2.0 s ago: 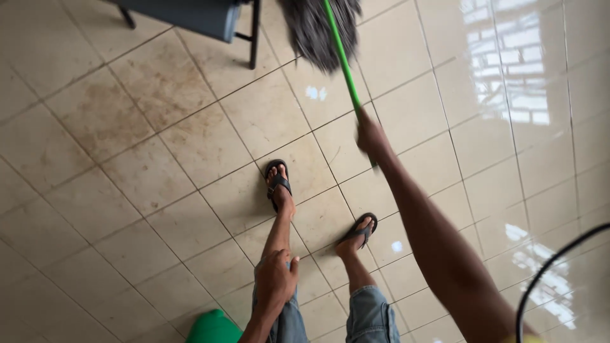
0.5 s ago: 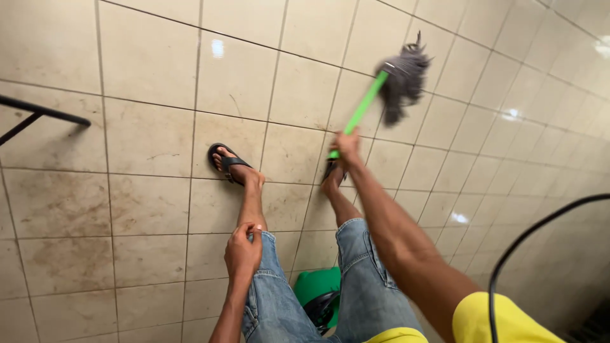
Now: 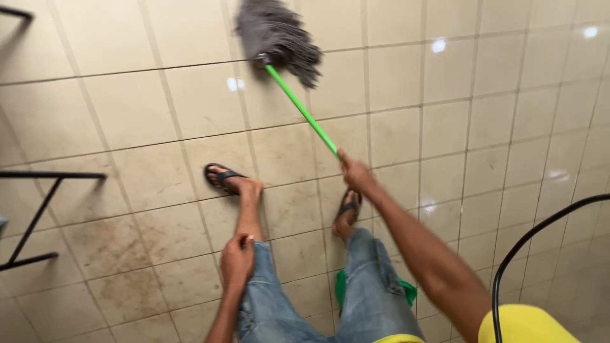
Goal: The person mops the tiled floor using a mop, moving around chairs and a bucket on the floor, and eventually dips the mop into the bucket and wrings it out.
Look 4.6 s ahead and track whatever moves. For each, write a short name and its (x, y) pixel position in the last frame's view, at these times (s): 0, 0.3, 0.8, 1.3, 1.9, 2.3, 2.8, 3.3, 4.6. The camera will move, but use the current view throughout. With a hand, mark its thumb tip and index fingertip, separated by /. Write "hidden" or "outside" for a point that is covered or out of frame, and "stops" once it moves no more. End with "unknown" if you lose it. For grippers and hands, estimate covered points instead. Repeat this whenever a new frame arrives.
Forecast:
grey string mop with green handle: (281, 81) (326, 81) (437, 222) (427, 213) (333, 145) (391, 135) (481, 185) (455, 283) (428, 219)
left hand: (249, 237)/(245, 236) (265, 237)/(259, 234) (306, 283)/(297, 277) (303, 291)/(298, 286) (313, 286)/(307, 281) (363, 274)/(357, 265) (429, 291)/(425, 282) (335, 282)/(330, 274) (289, 325)/(286, 316)
right hand: (343, 165)/(336, 146) (397, 166)/(392, 150) (460, 300)/(461, 290) (405, 218)/(407, 224) (362, 227)/(363, 213) (434, 191)/(429, 180) (473, 258)/(476, 250) (430, 311)/(428, 310) (421, 284)/(424, 274)

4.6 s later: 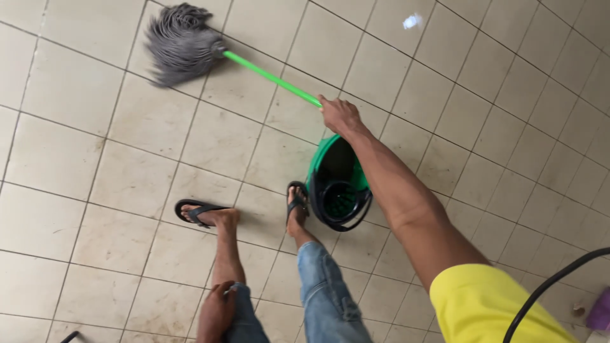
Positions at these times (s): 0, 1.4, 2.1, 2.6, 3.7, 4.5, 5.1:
grey string mop with green handle: (236, 59) (311, 102) (69, 147) (194, 121) (95, 139) (119, 143) (262, 91)
left hand: (234, 286)/(233, 280) (195, 264)/(196, 262) (220, 268)/(222, 266) (230, 274)/(229, 270) (197, 336)/(201, 331) (235, 310)/(237, 309) (222, 312)/(228, 312)
right hand: (325, 110)/(322, 97) (304, 160)/(303, 159) (181, 171)/(189, 167) (308, 121)/(310, 118) (165, 92)/(184, 81) (236, 122)/(227, 111) (356, 51)/(385, 41)

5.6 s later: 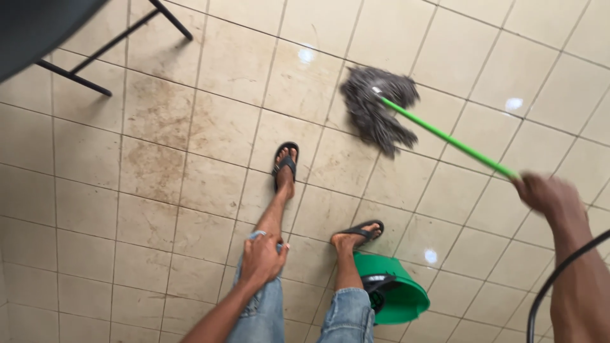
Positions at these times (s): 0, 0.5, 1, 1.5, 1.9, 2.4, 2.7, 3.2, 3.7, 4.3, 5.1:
grey string mop with green handle: (405, 113) (271, 12) (372, 115) (500, 242) (490, 189) (389, 55) (319, 6) (328, 69) (422, 201) (386, 121) (244, 22)
left hand: (288, 245)/(281, 243) (292, 234)/(286, 231) (312, 256)/(304, 253) (312, 259)/(303, 258) (304, 249)/(295, 247) (292, 240)/(287, 237) (286, 237)/(283, 236) (291, 254)/(286, 249) (265, 278)/(261, 272) (227, 263)/(222, 259) (218, 264)/(218, 262)
right hand: (510, 178)/(518, 182) (342, 71)/(334, 64) (436, 206)/(434, 199) (555, 332)/outside (574, 271)/(584, 281) (504, 64)/(523, 69) outside (392, 135)/(391, 132) (465, 294)/(463, 289) (456, 192)/(465, 196) (306, 127)/(305, 107)

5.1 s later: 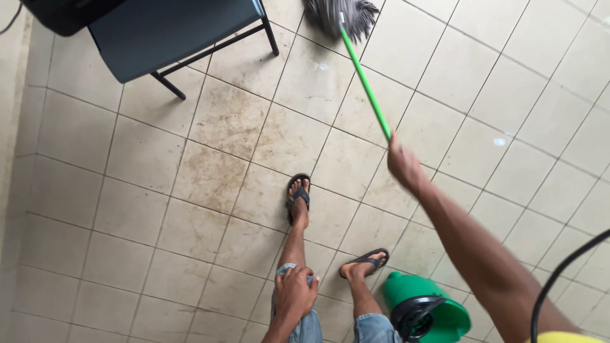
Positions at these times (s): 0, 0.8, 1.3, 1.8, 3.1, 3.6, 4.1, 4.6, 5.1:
grey string mop with green handle: (351, 50) (386, 87) (469, 178) (501, 297) (441, 186) outside outside outside outside
left hand: (317, 278)/(312, 275) (320, 284)/(313, 280) (327, 299)/(319, 295) (334, 300)/(324, 296) (345, 271)/(343, 260) outside outside outside outside
right hand: (393, 151)/(394, 133) (359, 140)/(357, 139) (458, 227)/(455, 231) (482, 327)/(476, 328) (437, 238)/(424, 242) outside outside outside outside

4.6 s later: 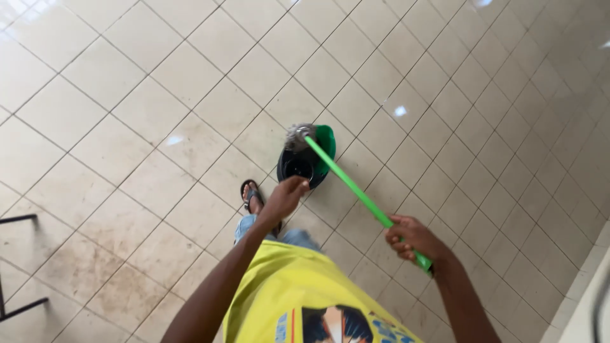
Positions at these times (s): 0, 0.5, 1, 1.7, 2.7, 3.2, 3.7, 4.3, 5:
grey string mop with green handle: (345, 179) (342, 163) (339, 160) (348, 157) (351, 141) (350, 150) (344, 153) (338, 140) (385, 156)
left hand: (305, 183)/(305, 180) (296, 165)/(295, 163) (335, 191)/(332, 188) (355, 219)/(352, 214) (377, 194)/(371, 190) (404, 209)/(393, 203) (409, 219)/(399, 214) (413, 231)/(403, 225) (389, 229)/(380, 222)
right hand: (386, 232)/(377, 224) (368, 187)/(371, 189) (354, 179)/(353, 179) (389, 162)/(389, 160) (362, 142)/(362, 146) (370, 138)/(371, 138) (350, 152)/(351, 152) (336, 130)/(338, 127) (390, 125)/(393, 128)

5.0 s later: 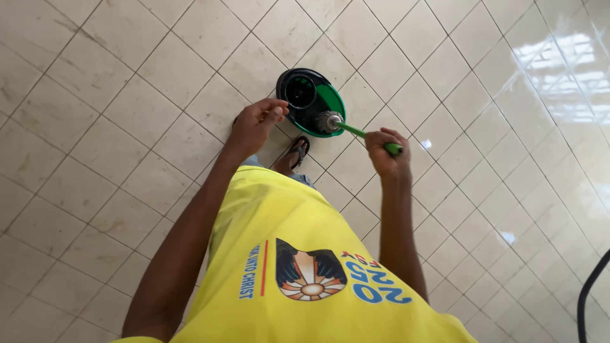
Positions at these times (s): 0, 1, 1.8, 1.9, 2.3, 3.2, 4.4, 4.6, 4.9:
grey string mop with green handle: (351, 131) (324, 92) (303, 83) (311, 88) (322, 96) (322, 93) (344, 109) (346, 111) (337, 105)
left hand: (280, 110)/(286, 106) (241, 60)/(251, 62) (330, 116)/(336, 109) (336, 111)/(334, 112) (335, 125)/(339, 121) (342, 123)/(342, 120) (362, 118)/(353, 118) (363, 118)/(354, 121) (352, 124)/(352, 122)
right hand: (388, 128)/(383, 134) (418, 109)/(395, 115) (341, 95)/(334, 95) (342, 106)/(320, 106) (343, 124)/(354, 100) (345, 116)/(349, 103) (351, 123)/(357, 113) stops

